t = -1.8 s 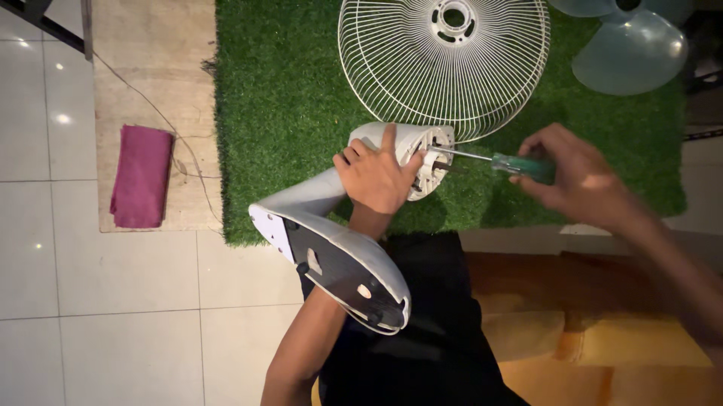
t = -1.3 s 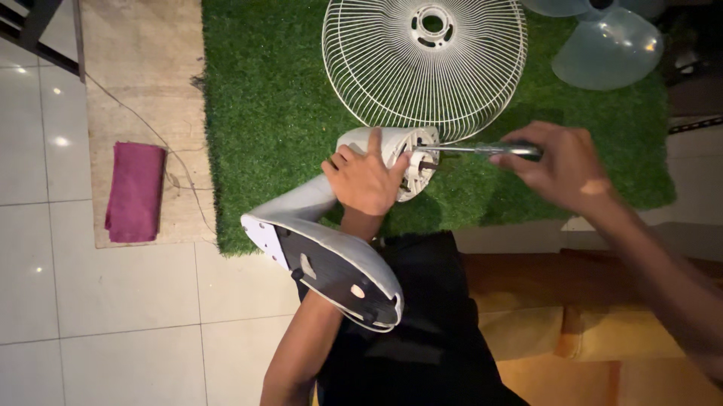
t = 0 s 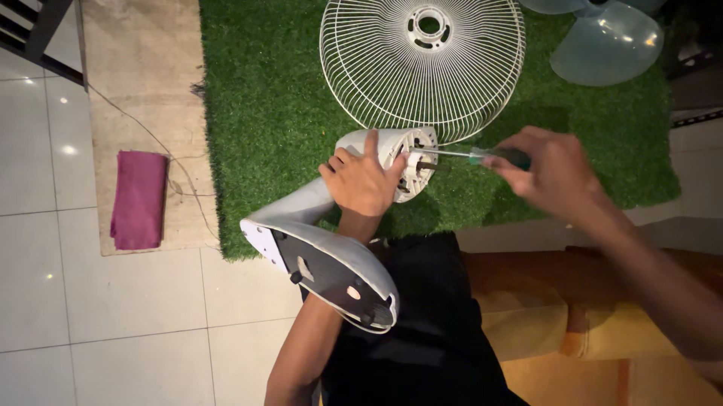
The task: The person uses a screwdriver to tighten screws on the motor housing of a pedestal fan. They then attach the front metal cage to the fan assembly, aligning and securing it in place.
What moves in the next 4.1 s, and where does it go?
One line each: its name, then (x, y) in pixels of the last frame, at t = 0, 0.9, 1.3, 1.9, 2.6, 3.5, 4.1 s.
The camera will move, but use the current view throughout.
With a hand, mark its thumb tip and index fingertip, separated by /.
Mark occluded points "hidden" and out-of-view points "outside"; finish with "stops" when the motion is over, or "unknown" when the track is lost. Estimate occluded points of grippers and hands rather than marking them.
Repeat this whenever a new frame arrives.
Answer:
grey fan body with motor housing and base: (314, 201) (293, 201) (289, 203) stops
green-handled screwdriver: (474, 155) (425, 126) (403, 116) (404, 111) (403, 112) (405, 111) (408, 107)
left hand: (403, 157)/(368, 131) (372, 144)/(346, 127) (367, 149)/(345, 129) (371, 140)/(344, 126) (366, 136)/(343, 123) (367, 139)/(338, 124) (367, 140)/(335, 122)
right hand: (490, 166)/(498, 156) (447, 141)/(457, 122) (433, 127)/(416, 104) (416, 118)/(427, 108) (434, 88)/(421, 77) (422, 128)/(429, 106) (417, 118)/(428, 90)

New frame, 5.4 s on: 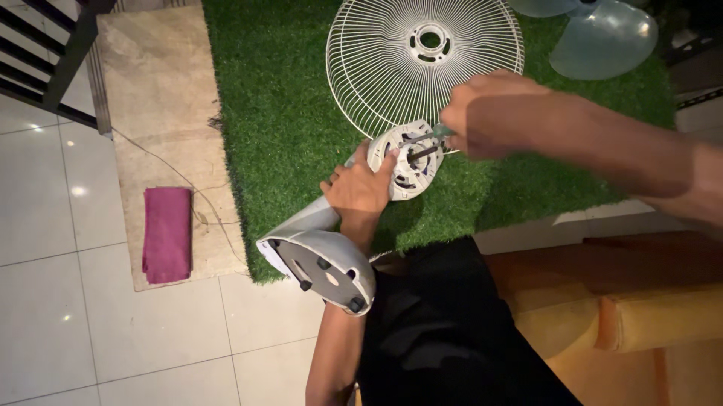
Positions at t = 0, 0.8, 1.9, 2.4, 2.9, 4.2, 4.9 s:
grey fan body with motor housing and base: (322, 214) (321, 214) (325, 217) (327, 220) (330, 218) (333, 217) (306, 228)
green-handled screwdriver: (437, 133) (437, 139) (463, 153) (467, 161) (469, 158) (476, 174) (500, 167)
left hand: (394, 154)/(362, 141) (396, 158)/(365, 142) (403, 166)/(369, 143) (406, 168)/(371, 146) (410, 167)/(375, 145) (413, 171)/(378, 146) (378, 168)/(349, 150)
right hand: (453, 145)/(481, 133) (492, 148)/(454, 115) (493, 169)/(491, 154) (495, 182)/(501, 151) (493, 167)/(502, 156) (501, 163)/(510, 182) (524, 169)/(522, 180)

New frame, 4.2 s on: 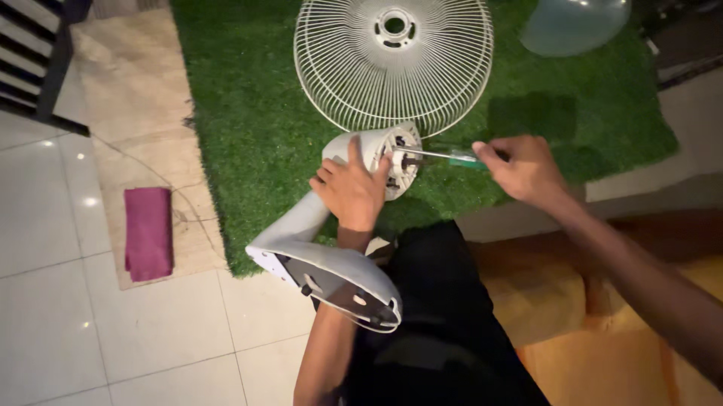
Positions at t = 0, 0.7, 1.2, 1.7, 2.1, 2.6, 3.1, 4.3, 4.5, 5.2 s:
grey fan body with motor housing and base: (311, 212) (283, 225) (277, 236) (281, 240) (281, 238) (289, 239) (290, 245) (249, 282) (235, 283) (235, 285)
green-handled screwdriver: (452, 157) (476, 149) (440, 164) (439, 157) (438, 151) stops
left hand: (388, 159)/(351, 136) (351, 159)/(322, 142) (322, 163)/(304, 156) (315, 173)/(309, 166) (313, 213)/(305, 192) (329, 216)/(314, 200) (323, 225)/(309, 210) (293, 237)/(291, 233) (286, 236)/(279, 239) (278, 234)/(253, 230)
right hand: (475, 145)/(486, 163) (500, 149)/(500, 160) (451, 175)/(457, 163) (340, 123)/(329, 105) (337, 127)/(330, 121) (343, 131)/(337, 125) (329, 159)/(319, 148) (210, 316)/(162, 319) (206, 323)/(157, 329) (227, 305)/(170, 299)

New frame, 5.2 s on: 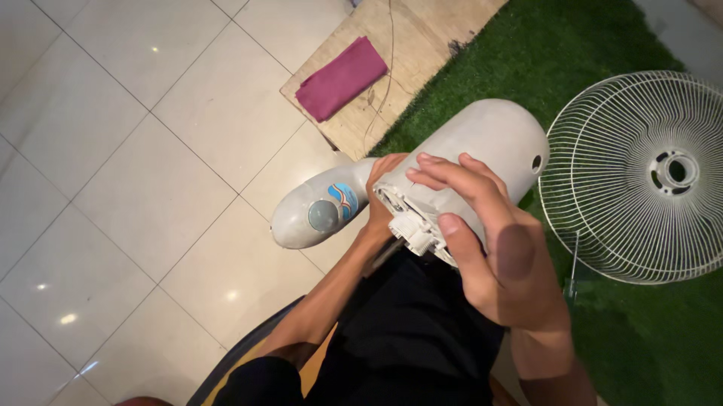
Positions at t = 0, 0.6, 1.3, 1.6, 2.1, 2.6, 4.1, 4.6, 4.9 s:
grey fan body with motor housing and base: (395, 186) (391, 171) (409, 176) (406, 175) (407, 176) (414, 178) (401, 165) (402, 153) (413, 159)
left hand: (429, 188)/(421, 163) (442, 184)/(441, 166) (439, 199)/(449, 178) (432, 199)/(445, 175) (437, 199)/(445, 173) (443, 196)/(448, 175) (484, 169)/(482, 148) (485, 163)/(489, 155) (479, 165)/(478, 160)
right hand: (443, 216)/(430, 164) (568, 193)/(550, 169) (565, 206)/(547, 187) (559, 197)/(545, 181) (543, 183)/(542, 170) (531, 186)/(540, 170) (508, 174)/(517, 162) (523, 174)/(526, 161) (519, 178)/(524, 166)

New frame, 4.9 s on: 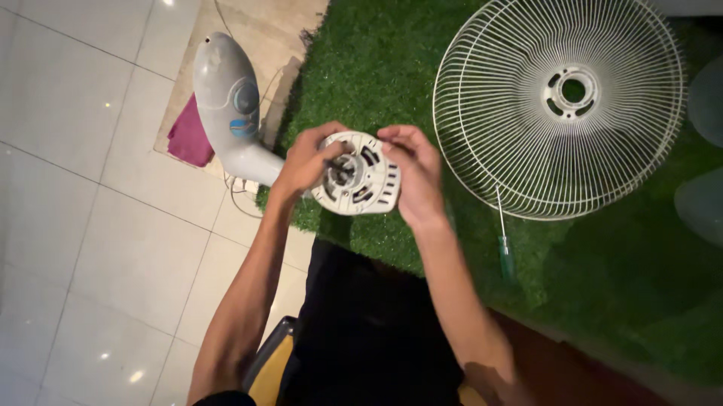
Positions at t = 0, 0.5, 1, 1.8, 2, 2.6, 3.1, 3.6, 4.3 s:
grey fan body with motor housing and base: (275, 169) (264, 179) (236, 188) (221, 197) (221, 195) (243, 192) (277, 172) (284, 176) (290, 178)
left hand: (345, 149)/(351, 142) (307, 160)/(328, 150) (291, 168)/(309, 162) (284, 177)/(308, 160) (286, 180)/(310, 162) (317, 174)/(336, 157) (361, 156)/(365, 142) (378, 153)/(376, 141) (384, 157)/(378, 141)
right hand: (381, 148)/(382, 134) (351, 166)/(351, 144) (303, 197)/(299, 175) (279, 220)/(266, 199) (272, 225)/(263, 197) (342, 208)/(339, 174) (395, 163)/(396, 149) (397, 154)/(404, 145) (401, 164)/(411, 149)

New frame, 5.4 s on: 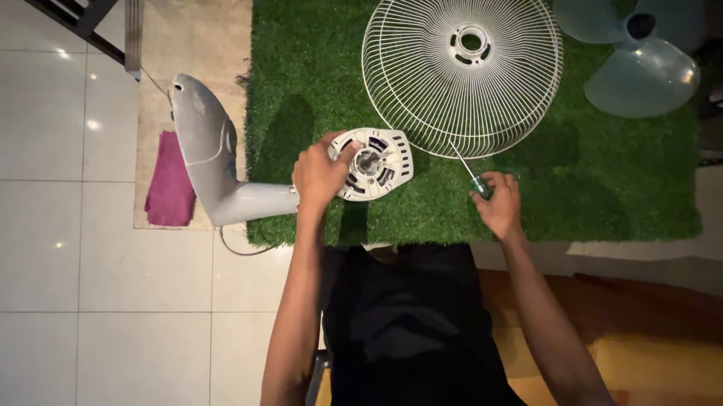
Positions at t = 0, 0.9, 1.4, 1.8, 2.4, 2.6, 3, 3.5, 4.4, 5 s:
grey fan body with motor housing and base: (282, 200) (276, 187) (275, 182) (276, 180) (279, 180) (277, 181) (279, 178) (279, 181) stops
green-handled screwdriver: (476, 179) (498, 126) (387, 113) (376, 122) (376, 124) (372, 123) (372, 120) (354, 119) (337, 112) (353, 118)
left hand: (357, 144)/(343, 136) (352, 140)/(339, 129) (348, 138)/(334, 126) stops
right hand: (474, 195)/(484, 177) (527, 142)/(548, 127) (425, 124)/(439, 105) (418, 133)/(428, 113) (417, 134)/(424, 115) (415, 136)/(422, 115) (418, 141)/(423, 111) (406, 140)/(413, 110) (395, 130)/(399, 107) (403, 131)/(423, 105)

